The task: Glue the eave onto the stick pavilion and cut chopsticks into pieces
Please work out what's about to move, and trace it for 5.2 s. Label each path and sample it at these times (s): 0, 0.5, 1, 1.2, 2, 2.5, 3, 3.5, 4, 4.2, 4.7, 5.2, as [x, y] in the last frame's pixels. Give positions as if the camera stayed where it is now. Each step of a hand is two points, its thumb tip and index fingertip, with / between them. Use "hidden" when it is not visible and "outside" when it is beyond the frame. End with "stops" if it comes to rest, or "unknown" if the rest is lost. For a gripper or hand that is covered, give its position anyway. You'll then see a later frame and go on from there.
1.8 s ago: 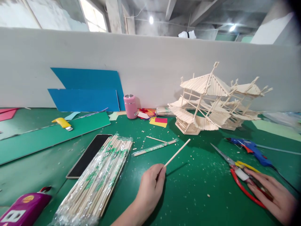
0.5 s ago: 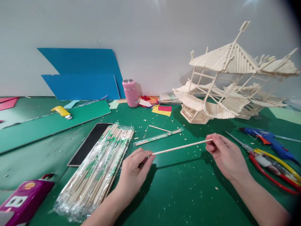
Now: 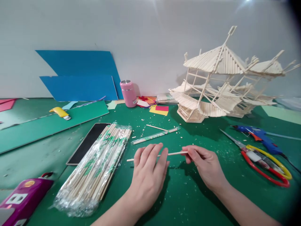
bare wooden chopstick: [160, 156] [152, 158] [150, 161] [151, 160] [151, 159] [160, 173] [167, 154] [158, 152] [161, 159] [161, 159] [155, 165] [147, 169]
red and yellow handled scissors: [252, 155] [252, 155] [252, 155] [252, 155] [252, 155] [251, 155] [234, 163] [203, 178] [197, 181] [197, 181] [197, 184] [194, 188]
left hand: [165, 161]/[169, 151] [171, 160]/[171, 160] [170, 162]/[169, 164] [169, 161]/[168, 163] [168, 162]/[168, 162] [178, 174]/[179, 174] [169, 156]/[172, 163] [160, 154]/[164, 156] [162, 162]/[167, 168] [163, 163]/[168, 168] [163, 161]/[166, 172] [161, 164]/[164, 174]
right hand: [188, 149]/[183, 149] [182, 160]/[177, 157] [179, 163]/[173, 160] [179, 164]/[173, 158] [192, 153]/[188, 142] [259, 170]/[260, 159] [230, 176]/[226, 159] [199, 185]/[200, 160] [192, 191]/[195, 161] [192, 193]/[195, 163] [192, 196]/[192, 165] [190, 199]/[187, 176]

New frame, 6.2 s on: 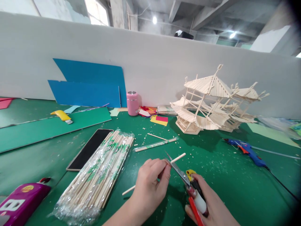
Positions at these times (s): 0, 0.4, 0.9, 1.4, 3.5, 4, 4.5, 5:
bare wooden chopstick: [154, 174] [154, 172] [167, 153] [176, 140] [185, 138] [184, 137] [161, 145] [156, 149]
red and yellow handled scissors: [193, 192] [194, 193] [200, 180] [204, 172] hidden hidden [189, 180] [187, 181]
left hand: [167, 166]/[168, 179] [168, 166]/[168, 180] [163, 161]/[162, 147] [158, 152]/[144, 137] [171, 137]/[148, 119] [169, 136]/[148, 119] [176, 149]/[186, 140] [177, 147]/[178, 143]
right hand: [188, 204]/[187, 177] [187, 205]/[186, 180] [191, 189]/[191, 182] [193, 179]/[193, 174] unknown

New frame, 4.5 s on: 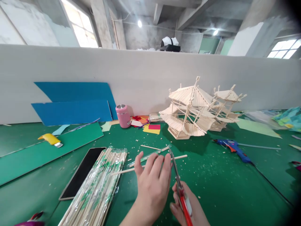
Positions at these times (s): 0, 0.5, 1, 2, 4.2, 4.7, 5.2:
bare wooden chopstick: [150, 166] [145, 169] [146, 174] [145, 174] [141, 181] [144, 181] [145, 182]
red and yellow handled scissors: [181, 191] [180, 191] [180, 191] [180, 192] hidden [181, 197] [183, 199]
left hand: [164, 167]/[172, 157] [165, 164]/[167, 159] [166, 166]/[168, 165] [165, 166]/[166, 171] [164, 174]/[165, 181] [166, 174]/[168, 178] [166, 174]/[169, 180]
right hand: [171, 201]/[173, 189] [169, 203]/[171, 188] [169, 203]/[171, 186] [171, 200]/[172, 182] unknown

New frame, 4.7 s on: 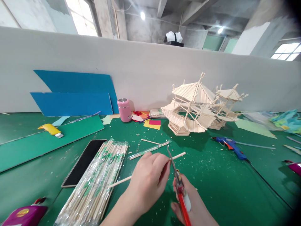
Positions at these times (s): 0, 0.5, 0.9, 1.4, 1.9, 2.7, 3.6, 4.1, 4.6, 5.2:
right hand: [169, 198]/[169, 177] [173, 188]/[171, 183] [175, 187]/[172, 187] [178, 182]/[173, 188] [171, 189]/[172, 190] [171, 188]/[172, 189] [169, 202]/[172, 186] [170, 194]/[171, 186] [171, 185]/[171, 183] [170, 198]/[173, 186]

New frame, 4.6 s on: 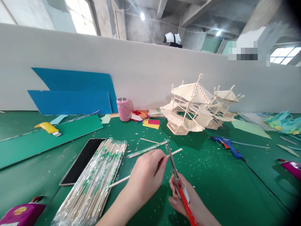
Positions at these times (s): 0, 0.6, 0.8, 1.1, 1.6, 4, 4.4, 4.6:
bare wooden chopstick: [146, 168] [147, 168] [147, 169] [148, 170] [149, 171] [138, 173] [140, 167] [147, 169]
red and yellow handled scissors: [179, 185] [179, 184] [178, 185] [178, 185] [180, 186] [196, 175] stops
left hand: [167, 158]/[167, 166] [166, 156]/[167, 166] [167, 158]/[167, 168] [167, 157]/[166, 168] [167, 159]/[166, 170] [164, 162]/[162, 171] [166, 168]/[165, 176] [165, 171]/[168, 176]
right hand: [169, 182]/[169, 181] [168, 195]/[171, 184] [167, 194]/[171, 182] [166, 197]/[172, 185] [168, 197]/[173, 188] [200, 184]/[191, 171] [175, 172]/[169, 171] [176, 171]/[173, 175]

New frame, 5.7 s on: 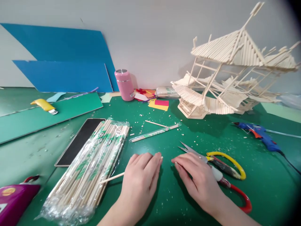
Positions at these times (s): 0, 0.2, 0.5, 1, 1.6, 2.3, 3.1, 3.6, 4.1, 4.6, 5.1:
bare wooden chopstick: [132, 171] [132, 171] [134, 170] [145, 174] [151, 156] stops
red and yellow handled scissors: [214, 169] [214, 169] [214, 169] [214, 169] [214, 169] [214, 168] [227, 158] stops
short chopstick piece: hidden hidden [176, 166] [177, 170] [179, 168] [179, 168] [176, 171] [187, 157] [197, 146] [206, 136] [206, 136]
chopstick in a clear plastic sleeve: [156, 132] [156, 132] [156, 132] [156, 132] [156, 132] [156, 132] [156, 132] [156, 132] [156, 132] [156, 132] [163, 129]
left hand: [160, 163]/[163, 157] [160, 163]/[163, 157] [162, 165]/[165, 158] [172, 175]/[174, 173] [154, 157]/[153, 162] [150, 157]/[151, 156] [149, 158]/[149, 160] [146, 158]/[148, 163] [149, 157]/[148, 160] [146, 145]/[147, 143] [152, 135]/[154, 137]
right hand: [178, 167]/[172, 166] [178, 171]/[170, 167] [179, 169]/[172, 162] [180, 171]/[174, 170] [199, 150]/[197, 152] [226, 180]/[218, 161] [180, 171]/[175, 172] [203, 133]/[200, 136] [179, 144]/[175, 141] [155, 181]/[151, 182] [174, 156]/[168, 153]

